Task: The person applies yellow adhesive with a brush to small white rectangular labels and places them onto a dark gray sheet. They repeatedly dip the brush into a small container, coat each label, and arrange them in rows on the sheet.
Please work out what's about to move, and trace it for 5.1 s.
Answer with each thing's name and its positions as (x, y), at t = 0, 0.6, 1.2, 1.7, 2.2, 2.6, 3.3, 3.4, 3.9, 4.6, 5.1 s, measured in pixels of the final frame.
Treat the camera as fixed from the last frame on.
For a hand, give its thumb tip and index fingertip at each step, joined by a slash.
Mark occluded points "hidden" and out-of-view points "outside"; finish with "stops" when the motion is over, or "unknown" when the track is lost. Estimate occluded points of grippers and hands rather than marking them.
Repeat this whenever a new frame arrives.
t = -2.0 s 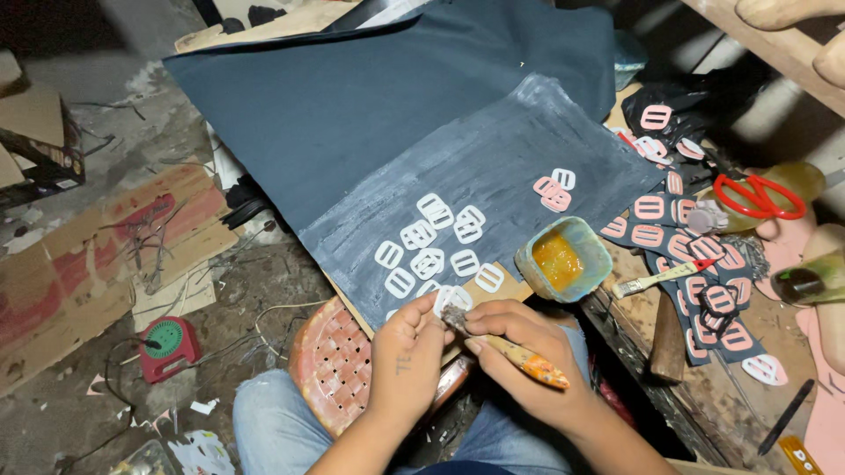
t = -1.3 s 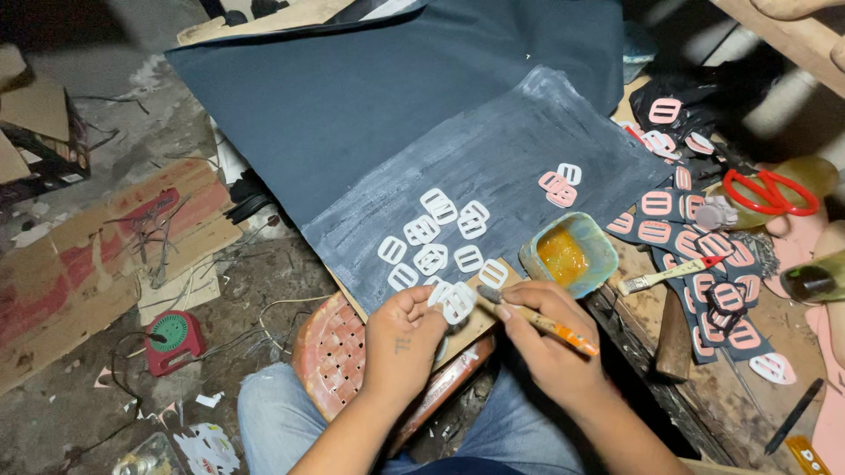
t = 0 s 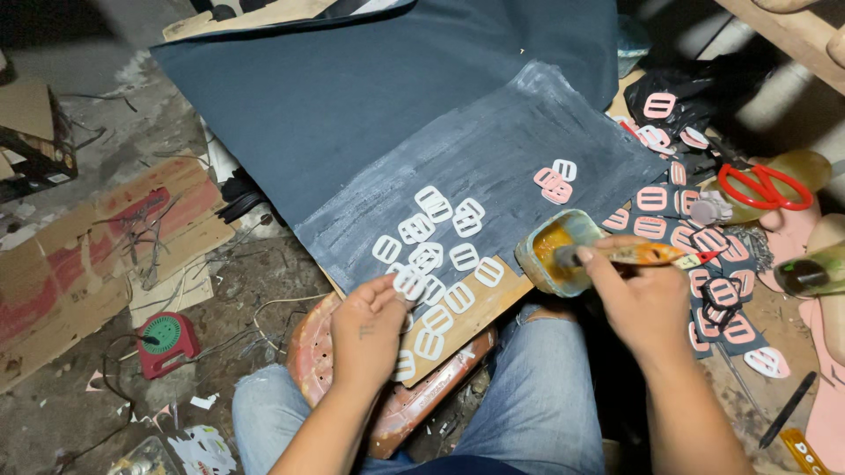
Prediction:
orange-handled glue brush: (623, 253) (528, 317) (533, 320) (496, 335) (507, 354) (576, 316) (691, 254) (661, 229) (551, 162) (496, 293) (509, 365)
white and pink slotted label: (408, 281) (460, 304) (453, 308) (445, 312) (454, 308) (403, 277) (368, 254) (368, 254) (377, 256) stops
small bunch of pink and white slotted labels: (552, 185) (552, 185) (552, 185) (552, 185) (552, 185) (552, 185) (552, 185) (552, 185) (547, 183) (483, 277) (449, 338)
left hand: (405, 296)/(405, 281) (448, 325)/(456, 303) (437, 317)/(443, 305) (426, 333)/(432, 311) (440, 323)/(450, 306) (392, 286)/(387, 275) (358, 281)/(341, 265) (359, 280)/(342, 265) (344, 278)/(328, 248) (444, 299)/(477, 297) (445, 333)/(453, 305)
right hand: (587, 256)/(597, 248) (499, 327)/(499, 311) (507, 322)/(512, 307) (469, 341)/(476, 323) (483, 358)/(485, 341) (546, 311)/(552, 298) (672, 266)/(687, 257) (644, 241)/(655, 228) (537, 199)/(558, 177) (519, 289)/(500, 264) (485, 361)/(477, 336)

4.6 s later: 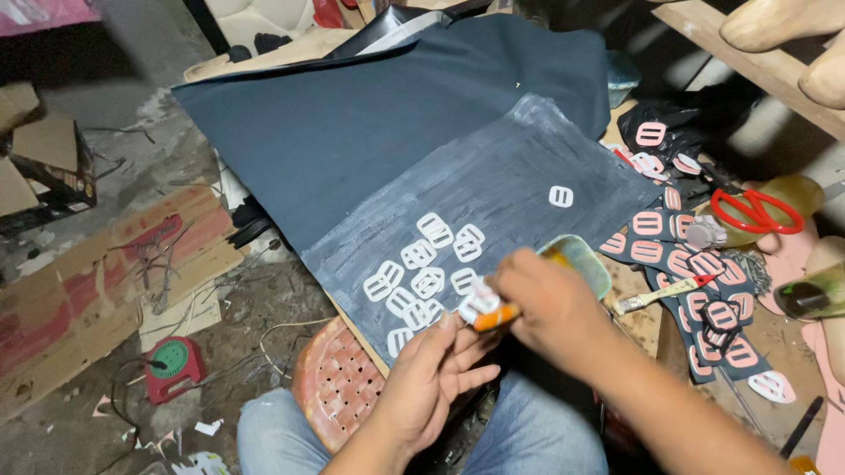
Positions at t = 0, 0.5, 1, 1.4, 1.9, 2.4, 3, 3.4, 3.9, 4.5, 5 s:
orange-handled glue brush: (496, 317) (510, 390) (534, 340) (507, 388) (512, 399) (532, 379) (503, 319) (632, 264) (604, 273) (542, 339) (509, 382)
small bunch of pink and white slotted labels: (478, 302) (447, 363) (448, 358) (441, 351) (437, 348) (431, 344) (422, 336) (433, 336) (435, 345) (445, 356) (446, 349)
left hand: (446, 323)/(479, 321) (447, 358)/(456, 329) (456, 361)/(455, 331) (443, 363)/(448, 326) (437, 357)/(437, 327) (434, 352)/(434, 326) (424, 352)/(418, 323) (430, 353)/(425, 324) (430, 356)/(429, 331) (456, 358)/(455, 337) (445, 357)/(450, 340)
right hand: (519, 313)/(500, 288) (487, 386)/(479, 360) (510, 348)/(505, 334) (484, 394)/(479, 374) (488, 400)/(483, 381) (489, 393)/(485, 389) (494, 337)/(495, 322) (607, 263)/(611, 247) (587, 275)/(594, 266) (522, 342)/(522, 329) (495, 391)/(493, 373)

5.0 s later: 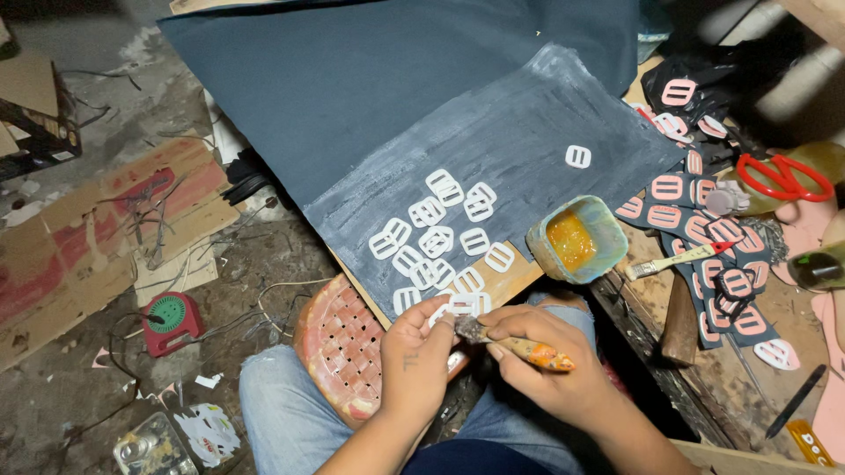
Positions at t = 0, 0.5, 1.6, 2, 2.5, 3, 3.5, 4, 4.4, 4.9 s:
orange-handled glue brush: (515, 344) (542, 331) (604, 238) (651, 252) (524, 307) (520, 330) (516, 348) (613, 145) (577, 148) (543, 291)
small bunch of pink and white slotted labels: (457, 310) (450, 308) (406, 302) (383, 287) (453, 301) (450, 305) (443, 294) hidden hidden hidden
white slotted label: (578, 157) (578, 157) (578, 157) (578, 157) (578, 157) (578, 157) (578, 157) (578, 157) (575, 162) (479, 310)
left hand: (450, 319)/(454, 303) (441, 314)/(444, 298) (435, 308)/(404, 293) (386, 290)/(377, 266) (445, 315)/(451, 297) (436, 314)/(441, 299) (430, 301)/(432, 287) (428, 260)/(439, 245) (411, 262)/(410, 228) (460, 321)/(471, 301)
right hand: (501, 353)/(499, 336) (519, 338)/(519, 322) (585, 243)/(595, 234) (631, 250)/(625, 244) (508, 312)/(509, 297) (498, 339)/(500, 325) (499, 352)/(499, 345) (597, 159)/(605, 139) (569, 166)/(575, 140) (503, 304)/(507, 289)

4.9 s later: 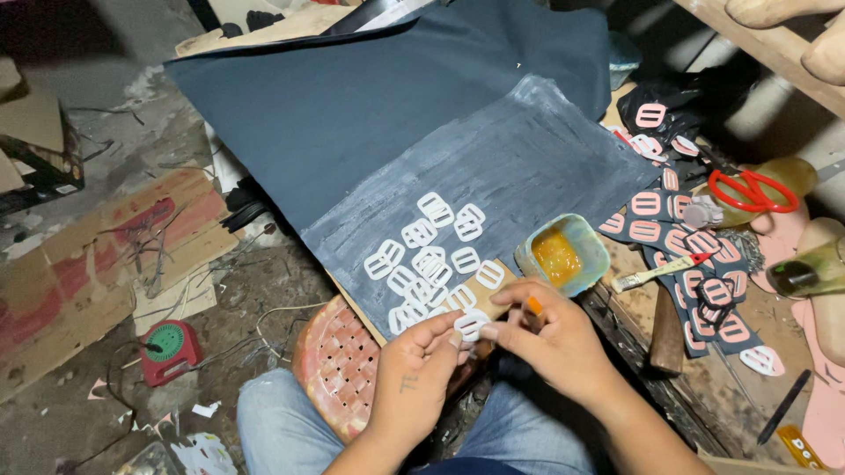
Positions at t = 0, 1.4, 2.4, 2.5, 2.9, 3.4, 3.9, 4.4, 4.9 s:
orange-handled glue brush: (533, 305) (521, 343) (592, 261) (609, 244) (571, 176) (649, 259) (630, 170) (462, 75) (430, 70)
small green glue tub: (564, 256) (564, 256) (564, 247) (574, 232) (547, 190) (595, 241) (576, 159) (424, 87) (412, 92)
large dark gray sheet: (424, 148) (424, 148) (424, 148) (424, 148) (421, 125) (410, 133) stops
white slotted label: (471, 325) (440, 323) (443, 336) (431, 329) (408, 310) (386, 284) (391, 281) (383, 287) (364, 221)
left hand: (455, 338)/(466, 317) (429, 329)/(440, 321) (428, 343)/(436, 335) (417, 336)/(425, 327) (403, 330)/(407, 313) (386, 299)/(388, 297) (392, 299)/(392, 292) (383, 305)/(376, 291) (371, 253)/(374, 247)
right hand: (496, 319)/(499, 304) (504, 350)/(503, 335) (554, 285)/(612, 229) (567, 264)/(630, 217) (551, 211)/(604, 168) (609, 274)/(650, 249) (582, 198)/(639, 159) (428, 115)/(468, 54) (443, 52)/(444, 59)

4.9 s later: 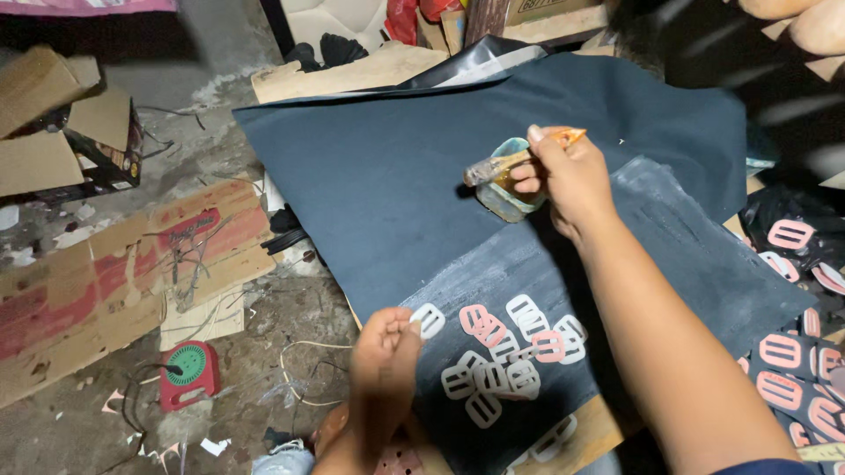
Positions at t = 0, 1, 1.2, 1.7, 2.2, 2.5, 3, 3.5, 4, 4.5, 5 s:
orange-handled glue brush: (524, 156) (493, 174) stops
reddish woven plastic stool: (396, 462) (396, 462) (396, 462) (396, 462) (396, 462) (396, 462) (396, 462) (396, 462) outside outside outside
white slotted label: (426, 321) (373, 256) (375, 270) (373, 258) (363, 264) (337, 248) stops
left hand: (417, 327)/(420, 319) (375, 265)/(364, 245) (360, 260)/(369, 251) (352, 256)/(356, 242) (341, 264)/(344, 250) (320, 246)/(303, 231) (309, 197)/(302, 202) (271, 215)/(288, 228) (335, 382)/(338, 371) (340, 413)/(336, 389) (348, 401)/(339, 390)
right hand: (533, 126)/(530, 130) (616, 453)/(616, 439) (609, 454)/(605, 441) (599, 449)/(598, 439) (605, 455)/(603, 448) (607, 450)/(602, 446) (591, 462)/(598, 461) (607, 466)/(601, 464) (613, 419)/(604, 423) (611, 444)/(611, 439) (598, 451)/(599, 443)

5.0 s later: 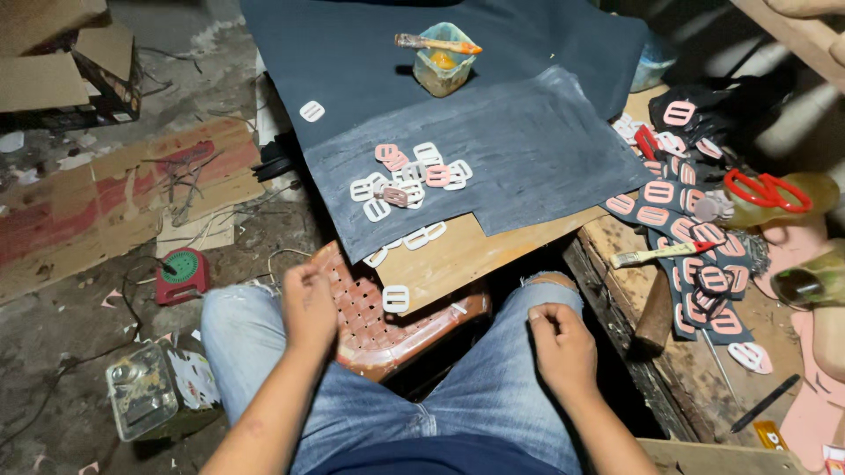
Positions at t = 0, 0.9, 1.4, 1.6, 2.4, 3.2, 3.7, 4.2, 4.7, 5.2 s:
white and pink slotted label: (395, 298) (411, 305) (511, 232) (507, 226) (498, 233) (491, 246) (492, 247) (497, 230) stops
left hand: (322, 264)/(315, 258) (399, 315)/(405, 317) (451, 289)/(455, 280) (466, 286)/(479, 262) (464, 291)/(477, 261) (472, 277)/(470, 253) (467, 275)/(467, 245) (465, 273)/(465, 249) (465, 275)/(464, 248) (466, 271)/(470, 244)
right hand: (535, 313)/(539, 312) (424, 342)/(427, 323) (529, 249)/(528, 249) (526, 241)/(526, 242) (513, 249)/(516, 250) (512, 265)/(509, 256) (508, 267)/(508, 262) (515, 241)/(522, 242) stops

